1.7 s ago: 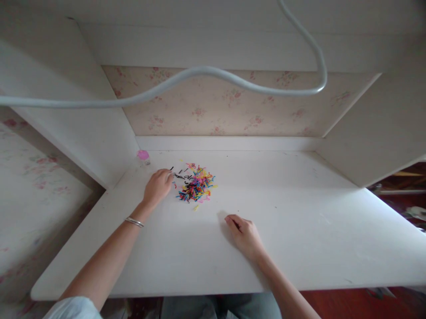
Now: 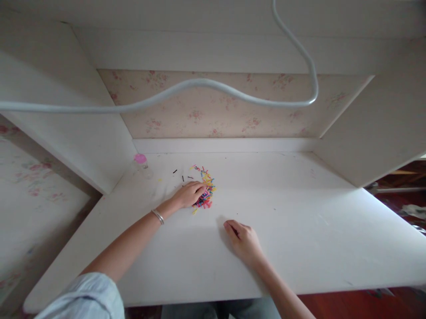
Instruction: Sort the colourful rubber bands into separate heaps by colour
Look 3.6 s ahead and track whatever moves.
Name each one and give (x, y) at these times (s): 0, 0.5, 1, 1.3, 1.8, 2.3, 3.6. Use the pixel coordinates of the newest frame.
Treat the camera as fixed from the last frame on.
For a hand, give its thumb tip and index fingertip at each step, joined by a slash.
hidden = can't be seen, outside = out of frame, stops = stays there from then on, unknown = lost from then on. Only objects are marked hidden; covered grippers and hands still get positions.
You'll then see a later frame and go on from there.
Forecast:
pile of colourful rubber bands: (204, 194) (200, 198) (206, 204) (201, 198) (206, 204) (210, 211) (198, 203)
left hand: (205, 188)/(208, 189) (190, 169)/(188, 166) (221, 186)/(224, 186) (199, 169)/(198, 166) (220, 182)/(221, 179) (225, 201)/(227, 194) (189, 203)/(193, 195)
right hand: (227, 224)/(224, 230) (227, 223)/(224, 230) (227, 223)/(224, 230) (228, 222)/(224, 229) (227, 222)/(224, 228) (229, 222)/(226, 230) (211, 200)/(206, 195)

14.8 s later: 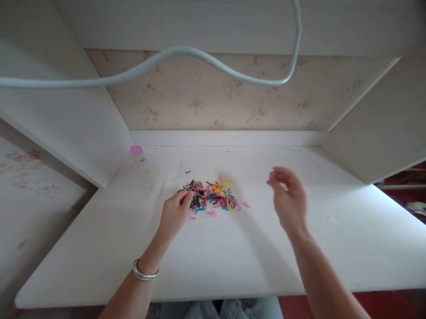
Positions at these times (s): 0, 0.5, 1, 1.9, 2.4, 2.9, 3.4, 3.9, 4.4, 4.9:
left hand: (192, 193)/(193, 199) (203, 199)/(206, 193) (192, 207)/(194, 199) (193, 200)/(196, 195) (180, 198)/(180, 192) (196, 206)/(196, 200) (197, 201)/(199, 200) (194, 201)/(197, 196) (193, 201)/(197, 197) (192, 201)/(195, 199)
right hand: (274, 175)/(275, 167) (216, 200)/(210, 192) (232, 208)/(227, 201) (202, 215)/(200, 203) (234, 198)/(233, 192) (227, 215)/(227, 208) (231, 200)/(229, 199) (238, 198)/(234, 195) stops

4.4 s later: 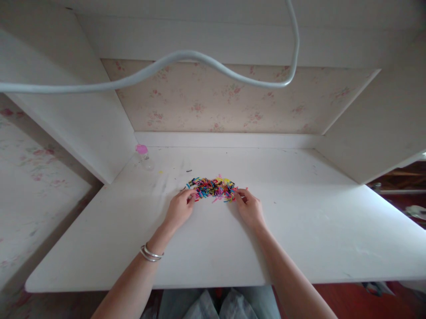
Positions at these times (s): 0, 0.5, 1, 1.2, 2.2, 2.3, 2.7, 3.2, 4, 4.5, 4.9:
blue rubber band: (226, 201) (226, 201) (225, 200) (214, 205) (201, 207) (200, 210) (196, 221) (192, 223) (187, 227) stops
pink rubber band: hidden hidden hidden hidden (216, 200) (216, 200) (217, 201) (207, 219) (206, 224) stops
left hand: (194, 196)/(197, 194) (193, 196)/(196, 195) (203, 199)/(205, 200) (209, 202)/(210, 206) (201, 203)/(199, 211) (199, 204)/(197, 211) (195, 217)/(192, 226) (189, 223)/(188, 229) (189, 211)/(190, 211) (193, 202)/(193, 204) (189, 201)/(191, 203)
right hand: (236, 194)/(234, 192) (235, 195)/(232, 194) (229, 205)/(223, 202) (221, 212)/(213, 209) (220, 207)/(214, 202) (219, 206)/(214, 204) (218, 206)/(217, 207) (211, 223)/(206, 223) (211, 235)/(205, 232) (214, 230)/(209, 232) (214, 229)/(209, 231)

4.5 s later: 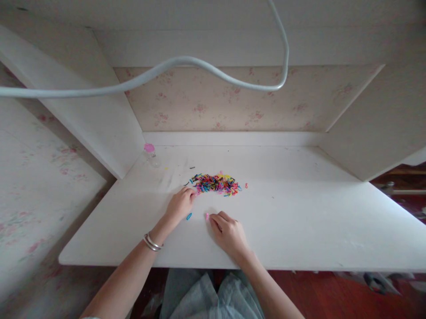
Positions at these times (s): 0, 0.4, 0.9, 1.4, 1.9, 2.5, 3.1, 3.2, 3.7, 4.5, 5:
red rubber band: (197, 194) (195, 196) (183, 202) (175, 210) stops
black rubber band: (186, 183) (186, 183) (186, 183) (186, 183) (186, 183) (186, 183) (186, 183) (186, 183) (185, 184) (219, 213) (219, 214)
left hand: (195, 195)/(196, 197) (192, 194)/(193, 196) (179, 202)/(180, 203) (174, 216)/(172, 215) (190, 220)/(190, 219) (190, 220)/(191, 220) (182, 227)/(182, 228) (182, 228)/(183, 228) (182, 228)/(183, 228) (191, 226)/(195, 215) (192, 227)/(194, 216)
right hand: (213, 219)/(209, 221) (213, 218)/(209, 220) (213, 218)/(209, 221) (209, 220)/(208, 222) (209, 218)/(210, 223) (210, 219)/(208, 222) (188, 190)/(191, 191) (186, 187)/(190, 188) (186, 185)/(189, 189) (220, 220)/(218, 216) (221, 221)/(218, 217)

